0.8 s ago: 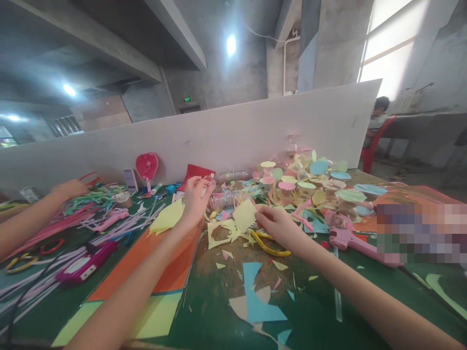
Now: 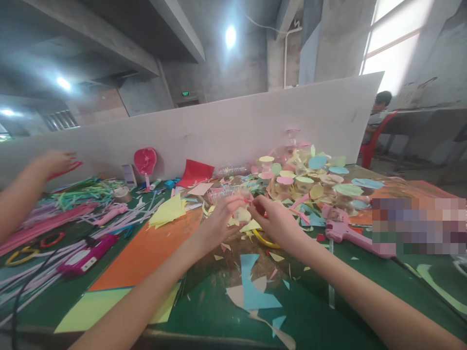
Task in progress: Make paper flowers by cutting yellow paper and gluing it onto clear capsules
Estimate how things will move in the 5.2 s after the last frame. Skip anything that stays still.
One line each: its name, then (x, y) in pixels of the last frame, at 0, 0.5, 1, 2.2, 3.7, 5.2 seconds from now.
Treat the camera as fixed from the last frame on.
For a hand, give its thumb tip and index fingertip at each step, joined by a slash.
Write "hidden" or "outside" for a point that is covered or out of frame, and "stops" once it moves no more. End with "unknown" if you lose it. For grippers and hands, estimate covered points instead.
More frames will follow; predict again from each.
left hand: (245, 225)/(248, 204) (246, 228)/(255, 210) (241, 224)/(250, 208) (245, 216)/(237, 201) (237, 222)/(239, 207) (236, 219)/(227, 197)
right hand: (249, 208)/(252, 214) (255, 214)/(254, 220) (258, 216)/(250, 221) (261, 204)/(257, 208) (251, 208)/(260, 219) (260, 213)/(260, 218)

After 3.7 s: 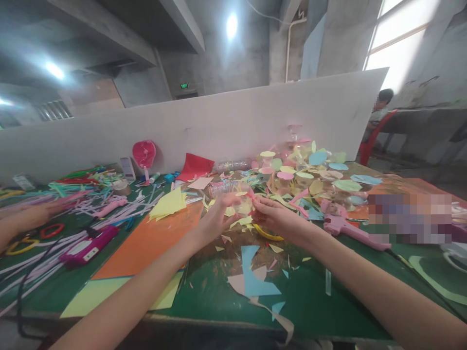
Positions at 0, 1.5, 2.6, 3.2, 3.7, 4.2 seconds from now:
clear capsule with pink rim: (243, 203) (241, 199) (242, 199) (242, 198) (245, 199) (254, 205)
pink hot glue gun: (340, 223) (340, 223) (336, 219) (336, 215) (334, 221) (330, 231)
left hand: (239, 215)/(240, 200) (237, 211)/(229, 190) (238, 213)/(232, 192) (240, 212)/(234, 190) (246, 210)/(238, 190) (254, 216)/(245, 194)
right hand: (253, 200)/(261, 211) (261, 206)/(261, 211) (348, 229)/(348, 230) (346, 223)/(345, 223) unknown

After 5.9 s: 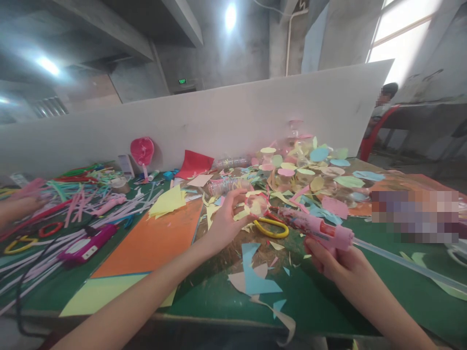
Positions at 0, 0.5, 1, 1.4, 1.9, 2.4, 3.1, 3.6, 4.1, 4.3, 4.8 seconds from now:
clear capsule with pink rim: (257, 203) (257, 204) (257, 204) (268, 217) (269, 219) (269, 220) (271, 220) (271, 221) (264, 207) stops
pink hot glue gun: (321, 229) (320, 229) (331, 227) (330, 228) (327, 228) (327, 227) (328, 233) (328, 234) (334, 231) (335, 230) (325, 235)
left hand: (257, 214)/(247, 192) (257, 214)/(248, 193) (256, 213)/(249, 202) (263, 226)/(261, 209) (265, 227)/(263, 209) (264, 227)/(263, 210) (265, 227)/(265, 209) (266, 227)/(265, 210) (260, 217)/(257, 203) (258, 213)/(252, 201) (258, 213)/(251, 201)
right hand: (305, 241)/(324, 267) (304, 242)/(328, 267) (311, 238)/(326, 263) (310, 238)/(320, 261) (309, 239)/(324, 263) (309, 239)/(324, 265) (311, 247)/(313, 261) (309, 247)/(313, 261) (314, 242)/(317, 259) (314, 240)/(316, 255) (308, 248)/(312, 263)

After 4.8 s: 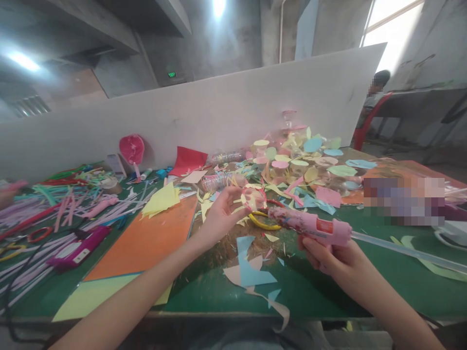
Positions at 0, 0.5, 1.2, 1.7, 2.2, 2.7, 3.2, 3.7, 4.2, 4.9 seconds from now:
yellow paper square: (247, 203) (247, 203) (247, 203) (247, 203) (247, 203) (247, 203) (237, 206) (236, 204) (244, 184) (255, 184)
clear capsule with pink rim: (255, 198) (254, 199) (253, 199) (248, 194) (228, 186) (223, 186) (217, 187) (218, 187) (219, 187) (222, 190)
pink hot glue gun: (317, 226) (314, 225) (314, 224) (317, 223) (328, 210) (333, 224) stops
left hand: (251, 208)/(244, 195) (251, 208)/(244, 195) (251, 208)/(244, 196) (245, 203)/(238, 192) (228, 191)/(221, 182) (224, 190)/(216, 183) (219, 189)/(211, 184) (219, 189)/(211, 184) (221, 190)/(215, 186) (225, 194)/(219, 188)
right hand: (300, 239)/(305, 253) (299, 240)/(307, 255) (299, 238)/(306, 256) (302, 236)/(315, 257) (338, 222)/(336, 217) unknown

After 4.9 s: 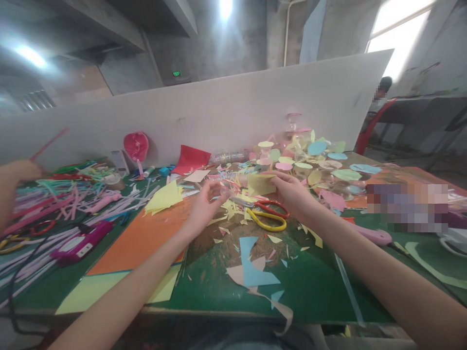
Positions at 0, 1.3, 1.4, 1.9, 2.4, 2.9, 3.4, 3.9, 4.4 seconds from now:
yellow paper square: (262, 184) (242, 188) (239, 189) (238, 189) (239, 189) (238, 188) (221, 220) (222, 224) (219, 214)
clear capsule with pink rim: (227, 190) (234, 196) (234, 196) (235, 195) (235, 195) (235, 195) (218, 215) (219, 221) (217, 212)
left hand: (230, 193)/(223, 187) (241, 202)/(235, 192) (240, 201)/(235, 192) (240, 201)/(235, 192) (240, 200)/(235, 191) (239, 200)/(235, 191) (227, 211)/(225, 210) (230, 222)/(229, 216) (225, 210)/(222, 210)
right hand: (268, 182)/(259, 177) (246, 189)/(237, 186) (246, 189)/(237, 187) (244, 190)/(236, 183) (242, 195)/(239, 183) (241, 201)/(238, 181) (264, 182)/(253, 174) (263, 186)/(250, 181) (260, 187)/(247, 185)

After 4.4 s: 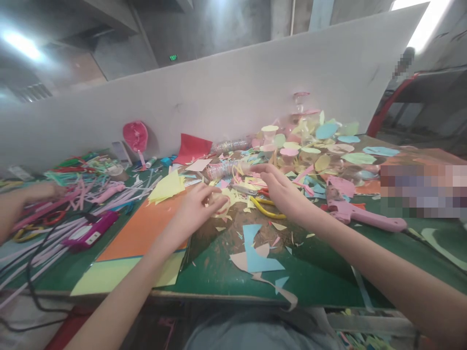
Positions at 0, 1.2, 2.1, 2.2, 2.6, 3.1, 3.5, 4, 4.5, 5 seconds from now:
yellow paper square: (220, 202) (228, 195) (222, 185) (222, 185) (225, 175) (223, 167) (222, 168) (225, 172) stops
clear capsule with pink rim: (217, 200) (225, 196) (220, 186) (220, 186) (223, 176) (221, 168) (219, 169) (223, 174) stops
scissors with yellow and red handles: (260, 200) hidden (258, 198) (258, 198) (259, 198) (261, 183) (259, 182) stops
left hand: (226, 198)/(223, 198) (234, 202)/(226, 189) (222, 194)/(219, 180) (222, 193)/(218, 180) (224, 182)/(223, 172) (225, 171)/(216, 167) (225, 170)/(213, 170) (230, 175)/(217, 174) (229, 176)/(219, 172) (228, 176)/(220, 171)
right hand: (262, 173)/(248, 172) (239, 195)/(242, 209) (267, 205)/(273, 205) (267, 206)/(273, 205) (280, 203)/(275, 207) (261, 187)/(271, 187) (248, 193)/(255, 185) (246, 195)/(255, 198) (246, 196)/(258, 201) (247, 194)/(259, 205)

